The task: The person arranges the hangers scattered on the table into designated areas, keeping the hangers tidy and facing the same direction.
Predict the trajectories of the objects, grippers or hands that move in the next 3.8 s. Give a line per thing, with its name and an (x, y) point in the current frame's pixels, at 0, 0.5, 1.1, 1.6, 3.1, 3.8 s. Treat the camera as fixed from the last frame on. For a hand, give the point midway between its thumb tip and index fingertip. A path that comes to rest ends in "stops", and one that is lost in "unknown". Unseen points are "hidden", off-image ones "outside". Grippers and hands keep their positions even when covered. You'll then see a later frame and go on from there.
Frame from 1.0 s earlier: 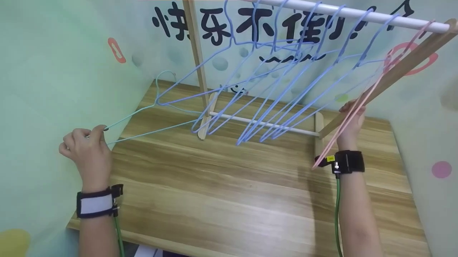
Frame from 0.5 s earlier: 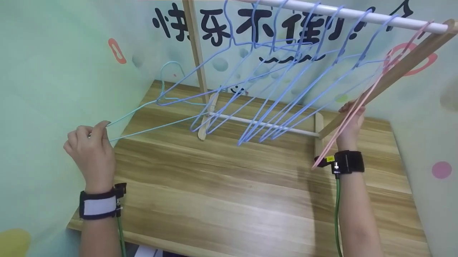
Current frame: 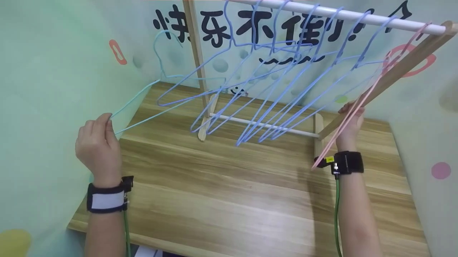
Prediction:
teal wire hanger: (163, 93) (168, 67) (183, 49) (196, 53) (204, 64) (206, 68)
left hand: (108, 111) (114, 92) (129, 78) (147, 78) (162, 91) (159, 104)

